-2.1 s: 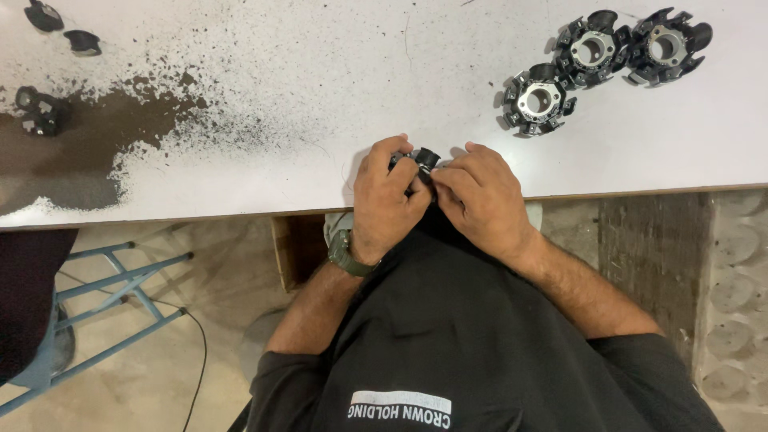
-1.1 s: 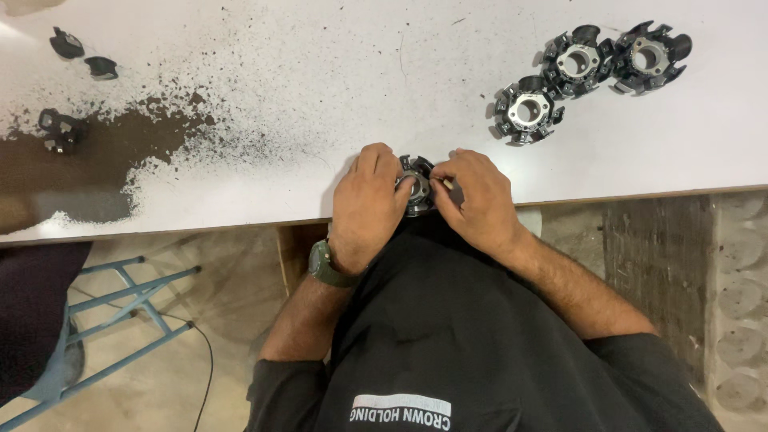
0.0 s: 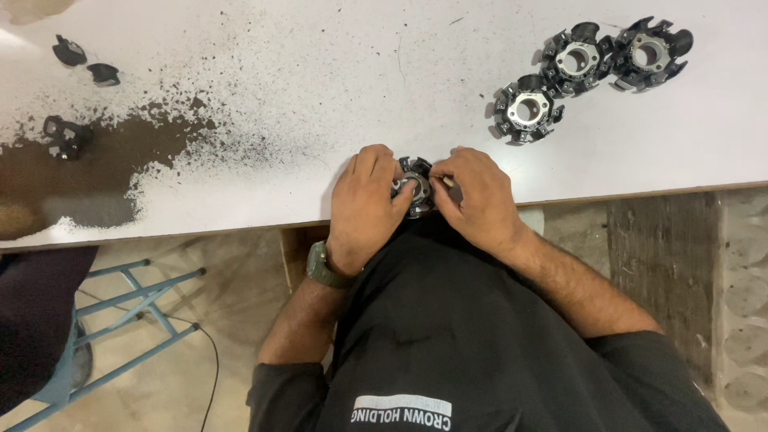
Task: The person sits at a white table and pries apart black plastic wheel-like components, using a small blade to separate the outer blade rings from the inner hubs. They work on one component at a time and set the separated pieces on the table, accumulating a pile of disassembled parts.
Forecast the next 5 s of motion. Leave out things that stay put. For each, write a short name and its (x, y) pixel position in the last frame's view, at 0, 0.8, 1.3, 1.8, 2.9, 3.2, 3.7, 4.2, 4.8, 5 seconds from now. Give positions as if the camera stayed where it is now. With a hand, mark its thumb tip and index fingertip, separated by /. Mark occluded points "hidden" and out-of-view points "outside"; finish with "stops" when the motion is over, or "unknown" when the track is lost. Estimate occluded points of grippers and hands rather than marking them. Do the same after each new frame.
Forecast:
black wheel-like component with metal hub: (413, 187) (416, 187) (415, 189) (412, 188) (531, 111) (528, 111) (585, 44) outside hidden hidden
black wheel-like component with metal hub: (577, 59) (577, 59) (577, 59) (577, 59) (577, 59) (577, 59) (589, 47) hidden hidden hidden
small blade with taped handle: (446, 181) (444, 179) (439, 190) (433, 192) (645, 130) (634, 138) (633, 141) (746, 52) outside outside
left hand: (409, 186)/(395, 173) (406, 183)/(409, 170) (400, 181)/(401, 170) (396, 190)/(393, 183) (535, 156)/(543, 68) (533, 143)/(542, 69) (590, 83)/outside (667, 30)/outside (84, 140)/(16, 123) (39, 58)/outside
right hand: (435, 182)/(437, 174) (434, 181)/(434, 171) (429, 194)/(428, 181) (425, 193)/(425, 182) (642, 139)/(660, 133) (630, 146)/(645, 140) (631, 147)/(648, 139) (742, 62)/(767, 49) (564, 8)/outside outside

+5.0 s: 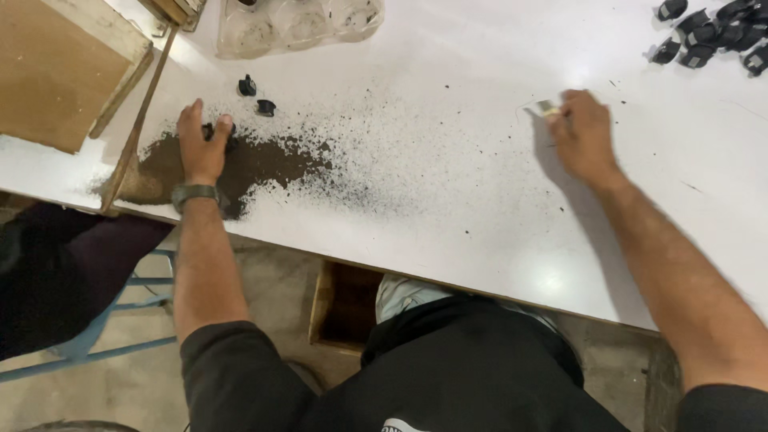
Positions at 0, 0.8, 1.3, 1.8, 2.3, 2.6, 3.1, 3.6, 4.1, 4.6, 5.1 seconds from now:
small blade with taped handle: (548, 109) (566, 255) (574, 259) (526, 258) (522, 257) (524, 259) (525, 261) (513, 292) (514, 298) (513, 299) (505, 290)
small black plastic bobbin: hidden (473, 198) (459, 226) (486, 259) (502, 271) stops
small black plastic bobbin: hidden (463, 189) (469, 216) stops
small black plastic bobbin: hidden (478, 204) (497, 216) stops
small black plastic bobbin: hidden (490, 179) (509, 186) stops
small black plastic bobbin: hidden (470, 186) (484, 198) stops
small black plastic bobbin: hidden (453, 177) (465, 188) stops
left hand: (241, 96)/(200, 73) (491, 223)/(501, 195) (454, 236)/(427, 234) (480, 270)/(482, 252) (484, 284)/(485, 278) (473, 289)/(482, 268) (488, 280)/(490, 273) stops
right hand: (544, 107)/(551, 100) (568, 266)/(570, 263) (577, 269)/(581, 264) (525, 285)/(524, 268) (498, 285)/(513, 267) (499, 285)/(518, 269) (498, 283)/(518, 268) (508, 294)/(517, 284) (506, 293)/(514, 287) (505, 297)/(512, 290) (508, 298)/(510, 294)

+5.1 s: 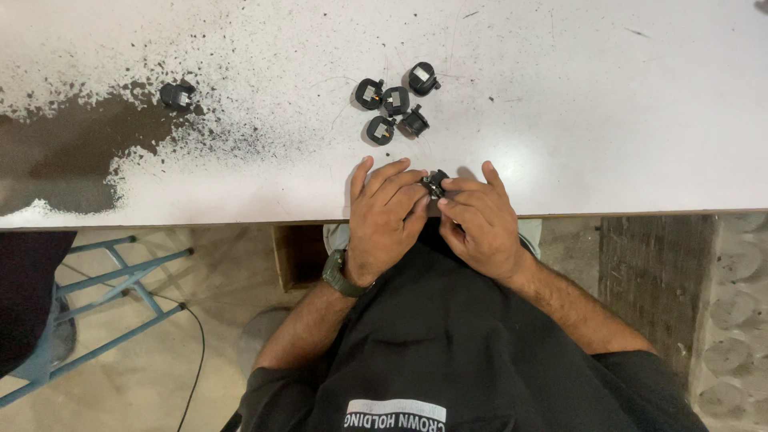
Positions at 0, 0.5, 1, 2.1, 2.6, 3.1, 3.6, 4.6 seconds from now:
small blade with taped handle: (442, 203) (462, 158) (451, 167) (446, 212) (471, 188) (451, 167) (454, 171) (448, 216)
small black plastic bobbin: (436, 184) (438, 181) (435, 189) (439, 190) (458, 163) (523, 122) stops
small black plastic bobbin: (380, 130) (380, 130) (380, 130) (380, 130) (380, 130) (421, 177) (429, 188) (432, 189)
left hand: (423, 198)/(423, 192) (420, 188)/(419, 169) (415, 199)/(416, 190) (424, 199)/(418, 195) (415, 174)/(400, 167) (431, 185)/(411, 163) (418, 206)/(435, 180) (416, 201)/(415, 200)
right hand: (447, 210)/(446, 208) (441, 202)/(454, 171) (435, 204)/(447, 184) (443, 212)/(449, 205) (464, 188)/(465, 179) (431, 216)/(441, 180) (435, 208)/(448, 185) (441, 212)/(443, 206)

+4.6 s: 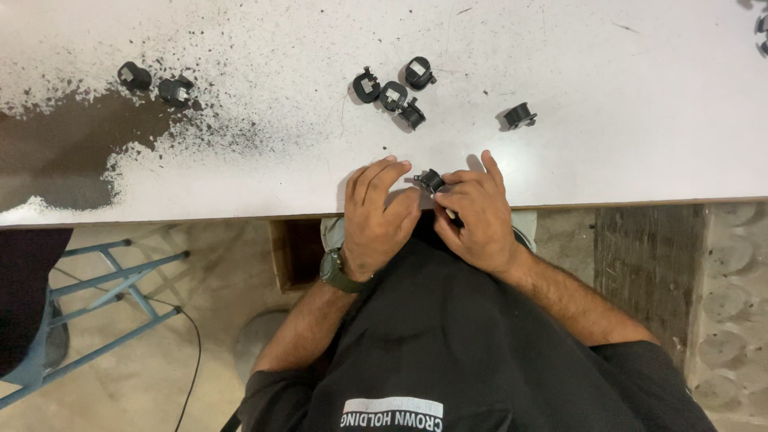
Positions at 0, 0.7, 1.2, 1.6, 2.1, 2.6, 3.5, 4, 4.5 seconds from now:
small blade with taped handle: (446, 210) (434, 206) (432, 199) (454, 182) (444, 162) (442, 166) (449, 212) (459, 196) (464, 169)
small black plastic bobbin: (430, 181) (428, 181) (427, 181) (429, 177) (428, 188) (430, 190) (440, 190) (452, 174) (496, 122)
small black plastic bobbin: (412, 115) (412, 115) (412, 115) (412, 115) (412, 115) (412, 115) (412, 115) (412, 115) (418, 158)
left hand: (414, 195)/(413, 193) (416, 197)/(417, 192) (416, 195)/(418, 188) (410, 190)/(410, 159) (413, 187)/(412, 180) (418, 201)/(417, 196) (425, 199)/(419, 195) (436, 181)/(420, 180) (414, 173)/(412, 144)
right hand: (439, 207)/(441, 199) (437, 214)/(439, 213) (438, 205)/(433, 201) (449, 201)/(444, 189) (433, 204)/(438, 178) (430, 205)/(439, 180) (444, 212)/(448, 207) (456, 193)/(457, 188) (465, 195)/(460, 183)

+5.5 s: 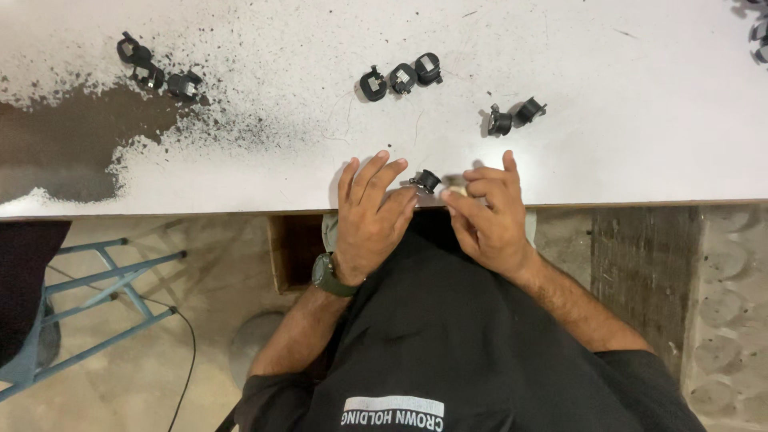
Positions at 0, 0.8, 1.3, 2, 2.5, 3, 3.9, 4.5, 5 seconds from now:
small blade with taped handle: (455, 185) (442, 212) (434, 206) (450, 163) (442, 168) (444, 201) (491, 176) (462, 160) (443, 163)
small black plastic bobbin: (426, 181) (427, 185) (424, 187) (427, 184) (430, 191) (436, 190) (482, 148) (478, 118) (478, 118)
small black plastic bobbin: (427, 68) (427, 68) (427, 68) (427, 68) (427, 68) (427, 68) (427, 68) (413, 165) (425, 180)
small black plastic bobbin: (402, 78) (402, 78) (402, 78) (402, 78) (402, 78) (402, 78) (402, 78) (400, 159) (381, 143)
left hand: (413, 197)/(410, 192) (418, 197)/(415, 194) (415, 199)/(413, 197) (405, 194)/(404, 181) (413, 196)/(415, 186) (417, 200)/(411, 196) (433, 149)/(419, 123) (406, 173)/(412, 151) (391, 201)/(415, 187)
right hand: (447, 202)/(446, 194) (436, 211)/(438, 205) (434, 212)/(434, 213) (430, 201)/(438, 175) (430, 206)/(436, 181) (441, 213)/(441, 207) (482, 173)/(483, 169) (448, 195)/(455, 170) (425, 198)/(441, 175)

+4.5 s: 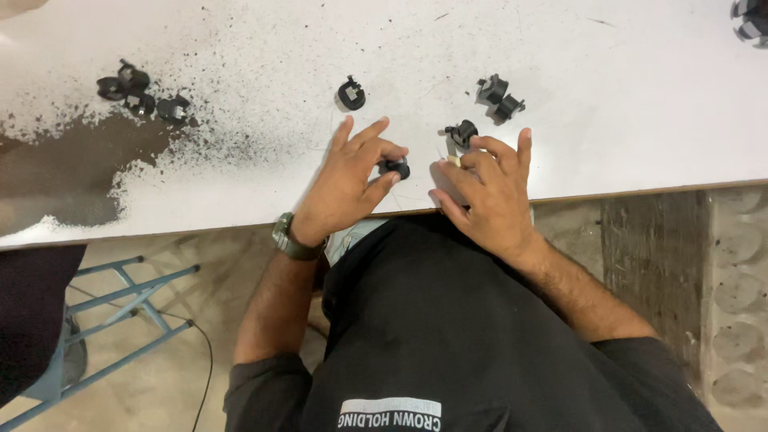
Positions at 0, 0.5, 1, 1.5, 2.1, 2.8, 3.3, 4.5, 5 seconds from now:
small blade with taped handle: (448, 160) (429, 164) (439, 173) (440, 205) (435, 215) (435, 216) (436, 215) (423, 207) (433, 157)
small black plastic bobbin: (396, 169) (410, 183) (417, 193) (414, 192) (416, 193) (416, 191) (418, 190) (412, 192) (411, 184)
small black plastic bobbin: (383, 164) (363, 150) stops
left hand: (392, 176)/(397, 155) (375, 206)/(397, 191) (404, 210)/(405, 203) (420, 228)/(407, 211) (411, 210)/(407, 205) (403, 204)/(400, 201) (411, 210)/(410, 210) (406, 206)/(404, 203) (401, 198)/(388, 168)
right hand: (437, 195)/(440, 171) (414, 200)/(427, 177) (422, 205)/(436, 190) (444, 216)/(444, 205) (430, 217)/(433, 212) (428, 214)/(432, 211) (428, 213)/(429, 209) (428, 209)/(426, 211) (421, 203)/(426, 172)

